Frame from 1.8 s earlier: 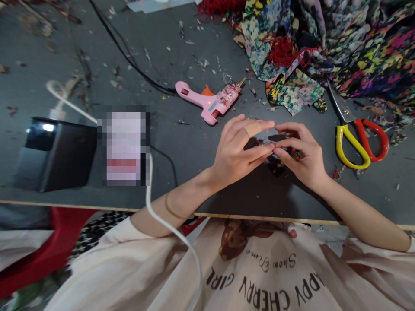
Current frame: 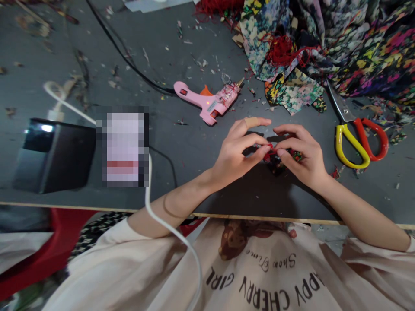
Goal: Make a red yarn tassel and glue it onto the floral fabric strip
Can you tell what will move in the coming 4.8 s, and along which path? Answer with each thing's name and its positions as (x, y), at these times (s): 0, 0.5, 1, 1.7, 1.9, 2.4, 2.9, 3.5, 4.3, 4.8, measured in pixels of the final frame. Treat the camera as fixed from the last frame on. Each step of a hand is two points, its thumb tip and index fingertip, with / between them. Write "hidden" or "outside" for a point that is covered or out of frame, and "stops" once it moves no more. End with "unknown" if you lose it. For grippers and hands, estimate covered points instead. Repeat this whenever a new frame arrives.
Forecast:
right hand: (279, 150)/(273, 155) (276, 153)/(276, 157) (273, 154)/(274, 158) (272, 154)/(271, 157) (273, 154)/(271, 157) (274, 153)/(271, 157) (275, 151)/(269, 154) (295, 142)/(295, 149) (275, 153)/(265, 149) (274, 153)/(267, 147)

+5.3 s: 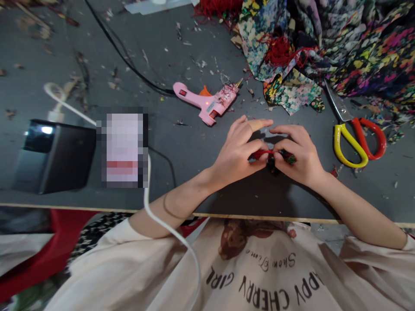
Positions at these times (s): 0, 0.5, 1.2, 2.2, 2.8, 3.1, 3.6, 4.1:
red yarn bundle: (263, 153) (264, 153) (265, 152) (266, 153) (264, 153) (263, 156) (269, 154) (271, 153)
left hand: (267, 151)/(266, 152) (267, 152)/(265, 153) (268, 153)/(264, 153) (266, 153)/(263, 153) (268, 160)/(275, 148) (275, 162)/(269, 163) (273, 157)/(268, 157) (269, 153)/(268, 153)
right hand: (277, 151)/(274, 156) (270, 156)/(268, 141) (274, 156)/(274, 159) (273, 156)/(270, 154) (273, 160)/(266, 159) (275, 160)/(266, 160) (273, 156)/(268, 155) (274, 154)/(271, 155)

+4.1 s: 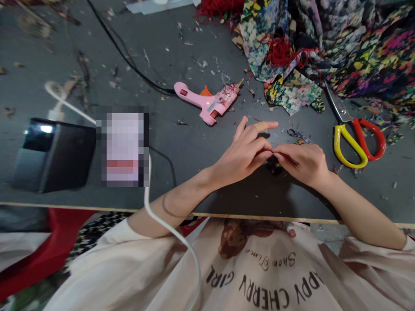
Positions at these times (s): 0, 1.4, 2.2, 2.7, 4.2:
left hand: (270, 153)/(268, 154) (267, 152)/(275, 146) (267, 155)/(267, 157) (271, 152)/(263, 163) (268, 155)/(267, 156)

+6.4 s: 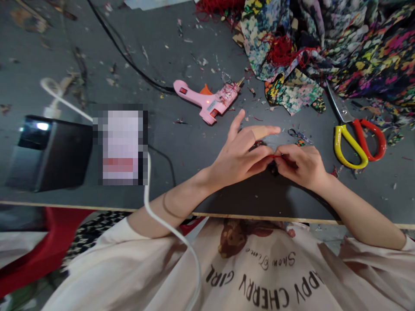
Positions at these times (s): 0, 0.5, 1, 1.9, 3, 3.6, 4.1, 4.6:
red yarn bundle: (274, 155) (274, 156) (269, 154) (267, 156) (271, 142) (275, 154) stops
left hand: (269, 156)/(269, 156) (268, 157)/(269, 158) (268, 154)/(268, 155) (275, 161)/(274, 158) (254, 133)/(259, 135) (273, 157)/(269, 159) (272, 153)/(269, 159) (274, 153)/(270, 159)
right hand: (278, 156)/(275, 158) (278, 158)/(276, 161) (276, 155)/(269, 148) (277, 156)/(272, 156) (285, 146)/(283, 149) (278, 155)/(275, 155) stops

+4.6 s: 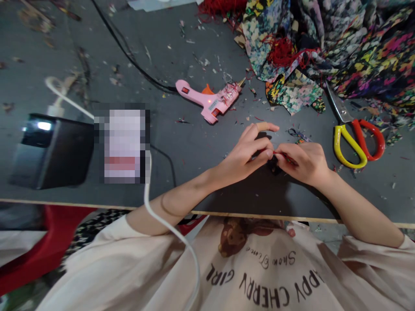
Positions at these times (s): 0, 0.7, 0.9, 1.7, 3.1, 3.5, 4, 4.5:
left hand: (274, 152)/(270, 158) (270, 148)/(268, 154) (270, 150)/(268, 155) (269, 156)/(275, 159) (268, 150)/(272, 151) (270, 151)/(271, 153) (270, 148)/(266, 154) (268, 143)/(270, 144)

